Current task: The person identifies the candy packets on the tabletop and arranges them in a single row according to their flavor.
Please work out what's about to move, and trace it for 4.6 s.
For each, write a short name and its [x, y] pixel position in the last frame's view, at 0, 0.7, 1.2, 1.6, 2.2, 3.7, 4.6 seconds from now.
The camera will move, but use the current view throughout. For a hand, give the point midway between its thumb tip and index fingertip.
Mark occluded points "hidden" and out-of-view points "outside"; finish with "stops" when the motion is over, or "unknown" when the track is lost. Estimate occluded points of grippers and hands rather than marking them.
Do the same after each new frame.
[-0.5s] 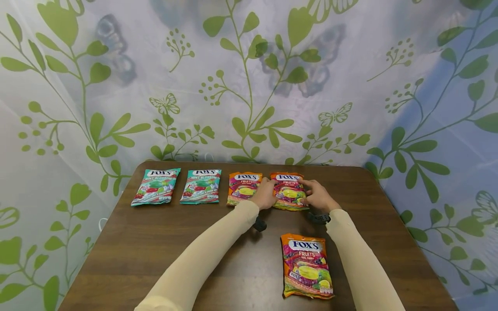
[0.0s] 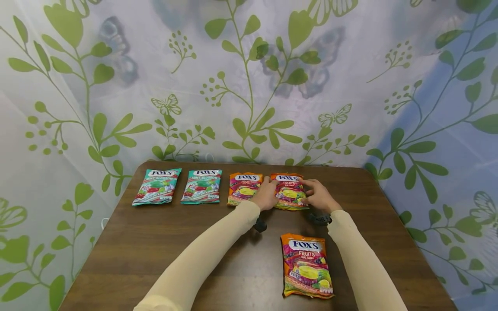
left hand: [283, 191] [288, 192] [296, 208] [296, 223] [292, 246] [297, 267] [300, 265]
right hand: [304, 190] [312, 199] [314, 217] [318, 230] [326, 247] [324, 266] [326, 267]

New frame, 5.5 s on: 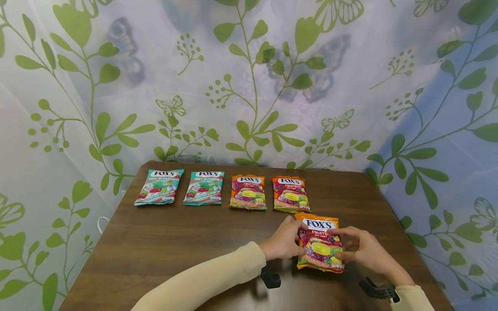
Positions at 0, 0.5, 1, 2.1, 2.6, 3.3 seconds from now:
orange Fox's Fruits candy packet: [320, 244] [325, 221] [328, 204] [334, 197] stops
left hand: [311, 243] [318, 221] [322, 203] [328, 198] [328, 200] [332, 203]
right hand: [336, 245] [341, 222] [344, 206] [351, 201] stops

